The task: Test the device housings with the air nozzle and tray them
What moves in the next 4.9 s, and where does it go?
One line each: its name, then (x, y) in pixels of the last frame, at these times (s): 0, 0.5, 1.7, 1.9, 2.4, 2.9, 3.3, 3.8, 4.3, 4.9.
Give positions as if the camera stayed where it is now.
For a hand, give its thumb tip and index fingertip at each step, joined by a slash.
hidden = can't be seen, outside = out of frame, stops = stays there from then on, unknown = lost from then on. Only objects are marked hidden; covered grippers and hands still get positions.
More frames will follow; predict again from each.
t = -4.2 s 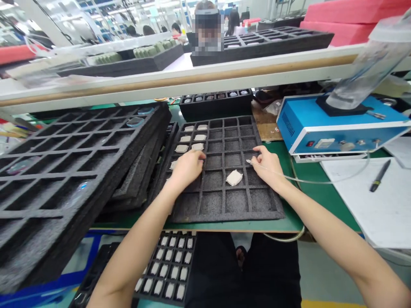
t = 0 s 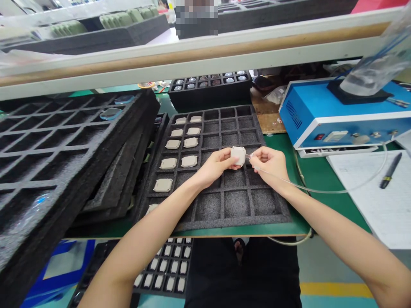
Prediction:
beige device housing: (238, 156) (238, 156) (236, 160) (232, 157) (226, 152) (224, 149) (235, 153) (236, 153) (239, 153) (239, 153)
air nozzle on clear hose: (249, 157) (249, 157) (259, 186) (259, 186) (337, 287) (261, 175) (248, 137) (249, 145) (249, 152) (248, 154)
left hand: (243, 158)/(243, 157) (241, 158)/(243, 156) (237, 161)/(241, 160) (235, 156)/(239, 155) (230, 152)/(236, 149) (220, 139)/(236, 144) (234, 149)/(242, 150) (237, 152)/(244, 152) (240, 159)/(245, 151) (240, 160)/(245, 151)
right hand: (251, 159)/(252, 162) (251, 159)/(252, 163) (242, 159)/(247, 165) (246, 160)/(250, 163) (368, 242)/(354, 233) (333, 169)/(317, 177) (266, 140)/(257, 141) (259, 148)/(255, 149) (260, 153)/(261, 155) (257, 153)/(259, 157)

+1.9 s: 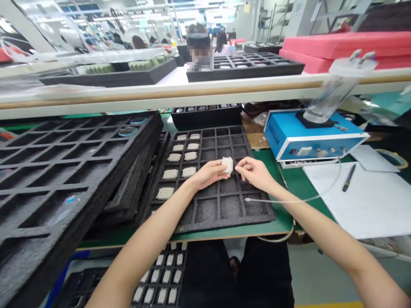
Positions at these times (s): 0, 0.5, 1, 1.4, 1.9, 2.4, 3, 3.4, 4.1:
beige device housing: (227, 165) (223, 161) (221, 159) (230, 162) stops
air nozzle on clear hose: (249, 200) (316, 274) (249, 178) (240, 149) (240, 156) (241, 161) stops
left hand: (230, 165)/(232, 164) (226, 161)/(230, 159) (217, 151)/(230, 155) (229, 159)/(235, 159) (231, 161)/(236, 162) (233, 167)/(237, 160) stops
right hand: (238, 167)/(241, 170) (332, 229)/(324, 224) (295, 170)/(286, 176) (253, 151)/(246, 152) (247, 158)/(245, 158) (249, 162)/(250, 163) stops

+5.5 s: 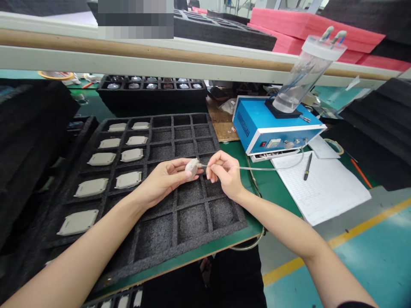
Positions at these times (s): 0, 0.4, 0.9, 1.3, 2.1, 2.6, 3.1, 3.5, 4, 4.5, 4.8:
beige device housing: (192, 168) (192, 167) (192, 167) (185, 166) (193, 170) (186, 187) stops
beige device housing: (128, 180) (128, 180) (128, 180) (128, 180) (128, 180) (128, 180) (129, 180) (179, 164) (187, 166) stops
air nozzle on clear hose: (202, 166) (202, 166) (202, 165) (206, 153) (204, 167) (205, 163) (202, 164) (198, 169) stops
left hand: (194, 173)/(199, 162) (194, 173)/(198, 162) (193, 172)/(199, 162) (184, 158)/(197, 162) (195, 172)/(198, 165) (184, 179)/(185, 176) (133, 183)/(130, 182) (183, 163)/(187, 163) (189, 167)/(193, 166) stops
right hand: (211, 166)/(211, 168) (211, 166)/(211, 168) (211, 166)/(212, 167) (208, 161)/(209, 157) (201, 171)/(203, 176) (205, 163)/(206, 166) (205, 167)/(204, 169) (200, 171)/(199, 173) stops

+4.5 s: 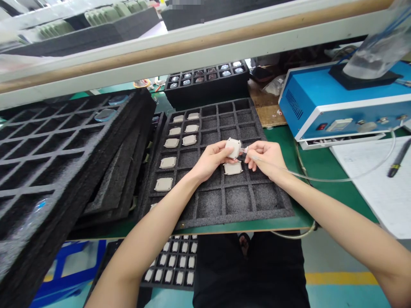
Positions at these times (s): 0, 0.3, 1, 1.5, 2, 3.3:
beige device housing: (234, 148) (233, 148) (233, 148) (233, 152) (224, 140) hidden
air nozzle on clear hose: (245, 151) (245, 150) (244, 150) (243, 155) (255, 154) (322, 141)
left hand: (235, 149)/(239, 148) (236, 148)/(240, 147) (235, 148)/(238, 149) (235, 150)/(238, 152) (219, 139)/(220, 135) unknown
right hand: (246, 153)/(246, 155) (246, 152)/(246, 155) (242, 152)/(244, 156) (240, 152)/(243, 158) (249, 146)/(250, 147) (324, 139)/(320, 140)

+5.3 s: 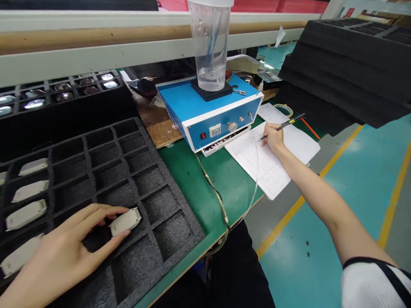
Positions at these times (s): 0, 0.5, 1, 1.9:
beige device housing: hidden hidden (127, 229) (87, 233)

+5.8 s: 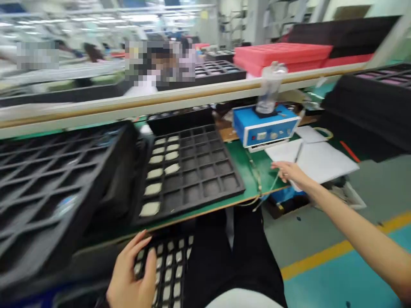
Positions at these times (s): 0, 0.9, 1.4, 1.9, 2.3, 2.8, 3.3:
air nozzle on clear hose: (256, 208) (212, 170) (210, 157) (209, 157) (211, 157) (213, 157) (214, 154)
blue device housing: (104, 143) (104, 143) (120, 165) (150, 205) (196, 150) (204, 155) (206, 156)
right hand: (277, 168)/(276, 171) (218, 163)/(219, 165) (215, 155)/(216, 157) (214, 154)/(215, 158) (216, 156)/(217, 158) (223, 157)/(222, 158) (223, 156)/(221, 155)

